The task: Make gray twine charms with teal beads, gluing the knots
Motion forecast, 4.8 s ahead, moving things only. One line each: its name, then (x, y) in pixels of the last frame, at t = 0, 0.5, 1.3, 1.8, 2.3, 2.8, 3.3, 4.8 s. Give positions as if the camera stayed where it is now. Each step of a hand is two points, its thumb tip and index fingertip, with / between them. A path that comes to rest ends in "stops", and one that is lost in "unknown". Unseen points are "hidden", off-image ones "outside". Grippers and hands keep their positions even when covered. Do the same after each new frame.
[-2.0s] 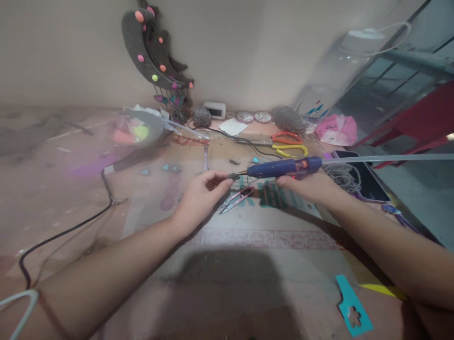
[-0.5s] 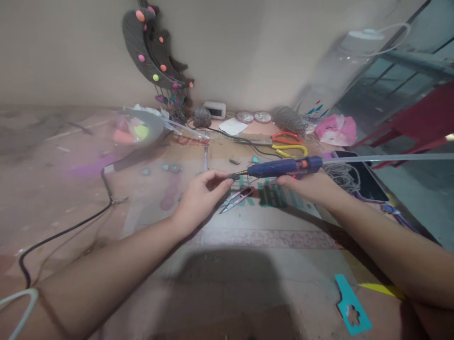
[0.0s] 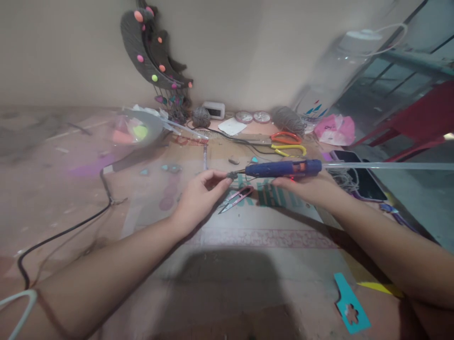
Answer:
blue hot glue gun: (285, 169) (267, 141) (251, 117) stops
knotted gray twine charm: (232, 176) (231, 176) (231, 177) (233, 177) (235, 180) (237, 185) (240, 188) (242, 186)
teal bead on twine: (255, 160) (255, 160) (255, 160) (255, 160) (252, 162) (251, 183) (247, 186) hidden
left hand: (230, 181)/(228, 181) (231, 179)/(228, 182) (232, 180)/(229, 183) (233, 179)/(229, 183) (235, 182)/(233, 183) (236, 186)/(236, 187) (238, 189)/(238, 189) (244, 193)/(242, 190)

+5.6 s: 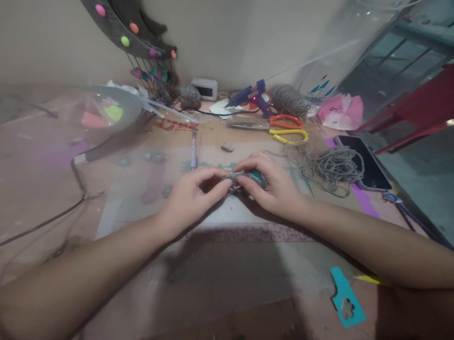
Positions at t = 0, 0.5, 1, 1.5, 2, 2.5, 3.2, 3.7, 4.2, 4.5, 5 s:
knotted gray twine charm: (234, 179) (235, 182) (234, 183) (234, 184) (235, 183) (235, 187) (232, 177) (243, 161) (238, 167) stops
left hand: (231, 182)/(232, 184) (232, 184)/(234, 186) (231, 186)/(233, 188) (231, 186)/(238, 186) (232, 187)/(235, 188) (231, 185)/(235, 187) (230, 181)/(228, 176) (220, 165)/(220, 166) (222, 173)/(220, 182) (218, 167)/(220, 185) (223, 177)/(222, 174)
right hand: (240, 178)/(236, 175) (240, 179)/(232, 175) (235, 180)/(237, 182) (237, 177)/(239, 179) (236, 181)/(236, 180) (268, 140)/(255, 152) (232, 185)/(228, 177) (241, 166)/(246, 167) (240, 172)/(244, 176) stops

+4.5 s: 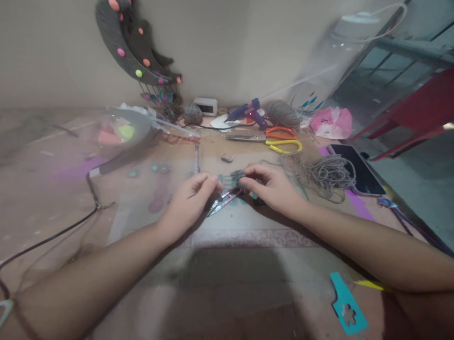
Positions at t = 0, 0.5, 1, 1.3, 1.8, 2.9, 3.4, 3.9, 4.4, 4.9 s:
small pink thread snips: (224, 201) (224, 201) (224, 201) (224, 201) (224, 201) (241, 177) stops
knotted gray twine charm: (237, 176) (238, 176) (236, 181) (233, 186) (220, 173) (223, 175) (223, 176) stops
left hand: (218, 177)/(221, 194) (223, 186)/(222, 183) (218, 184)/(219, 183) (228, 187)/(226, 188) (219, 176)/(216, 184) (219, 178)/(215, 187) (220, 179)/(216, 188) stops
right hand: (239, 181)/(243, 184) (240, 180)/(242, 184) (238, 186)/(238, 188) (237, 189)/(237, 191) (242, 189)/(236, 187) (248, 178)/(236, 165) (247, 178)/(236, 163) (245, 180)/(236, 166) (246, 182)/(237, 167) (249, 182)/(238, 167)

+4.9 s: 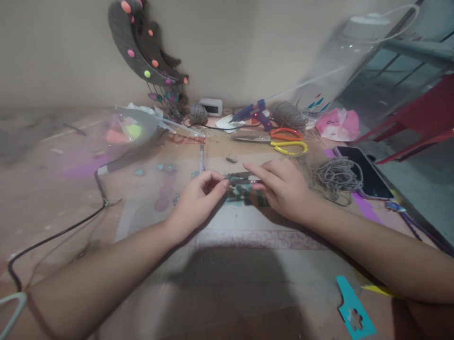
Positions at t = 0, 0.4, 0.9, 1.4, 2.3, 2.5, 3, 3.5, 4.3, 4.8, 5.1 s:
small pink thread snips: (246, 178) (256, 172) (252, 180) (252, 180) (251, 180) (251, 179) (268, 158) (253, 182) (252, 184) (275, 149) (246, 189)
knotted gray twine charm: (231, 178) (234, 184) (234, 188) (235, 189) (233, 187) (234, 185) (232, 183) (235, 186) (233, 188) (232, 182) (226, 175)
left hand: (228, 182)/(225, 189) (227, 185)/(227, 189) (227, 187)/(229, 191) (228, 186)/(228, 191) (231, 188)/(234, 181) (231, 187)/(231, 183) (228, 184)/(227, 182) (225, 186)/(228, 182) (227, 189)/(232, 185) (227, 182)/(226, 181) (224, 176)/(223, 178)
right hand: (256, 183)/(244, 167) (267, 171)/(253, 175) (265, 178)/(256, 183) (265, 178)/(257, 183) (262, 178)/(255, 183) (262, 178)/(255, 182) (279, 167)/(259, 159) (260, 189)/(246, 177) (255, 190)/(246, 181) (277, 163)/(261, 150) (248, 196)/(241, 184)

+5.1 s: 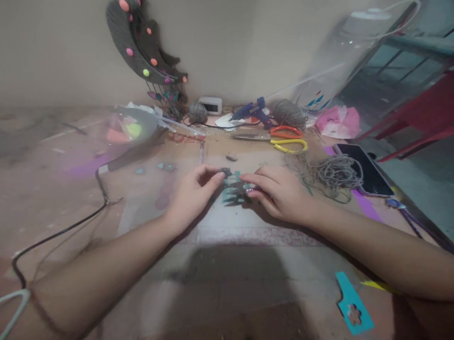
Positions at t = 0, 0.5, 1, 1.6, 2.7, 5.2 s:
small pink thread snips: (245, 187) (245, 181) (251, 171) (247, 160) (248, 157) (246, 154)
knotted gray twine charm: (226, 173) (230, 187) (234, 190) stops
left hand: (224, 174)/(223, 176) (226, 176)/(229, 178) (217, 177)/(212, 184) (242, 219)/(232, 224) (366, 320)/(362, 309) unknown
right hand: (247, 194)/(241, 181) (250, 187)/(243, 176) (254, 177)/(246, 165) (254, 166)/(248, 157) (252, 162)/(247, 154) (249, 160)/(246, 153)

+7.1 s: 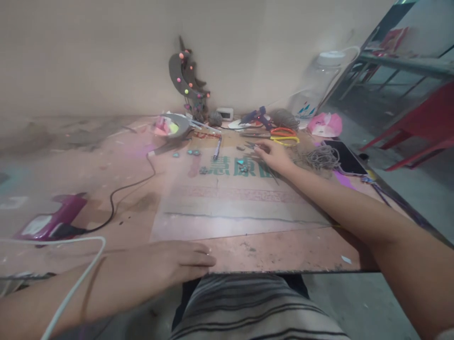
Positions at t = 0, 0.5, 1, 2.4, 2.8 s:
left hand: (186, 269)/(220, 276) (190, 264)/(203, 275) (355, 294)/(343, 290) (237, 163)/(240, 165) (241, 157)/(236, 161)
right hand: (255, 149)/(253, 145) (255, 150)/(253, 146) (255, 149)/(252, 146) (257, 156)/(250, 156) (259, 155)/(261, 159)

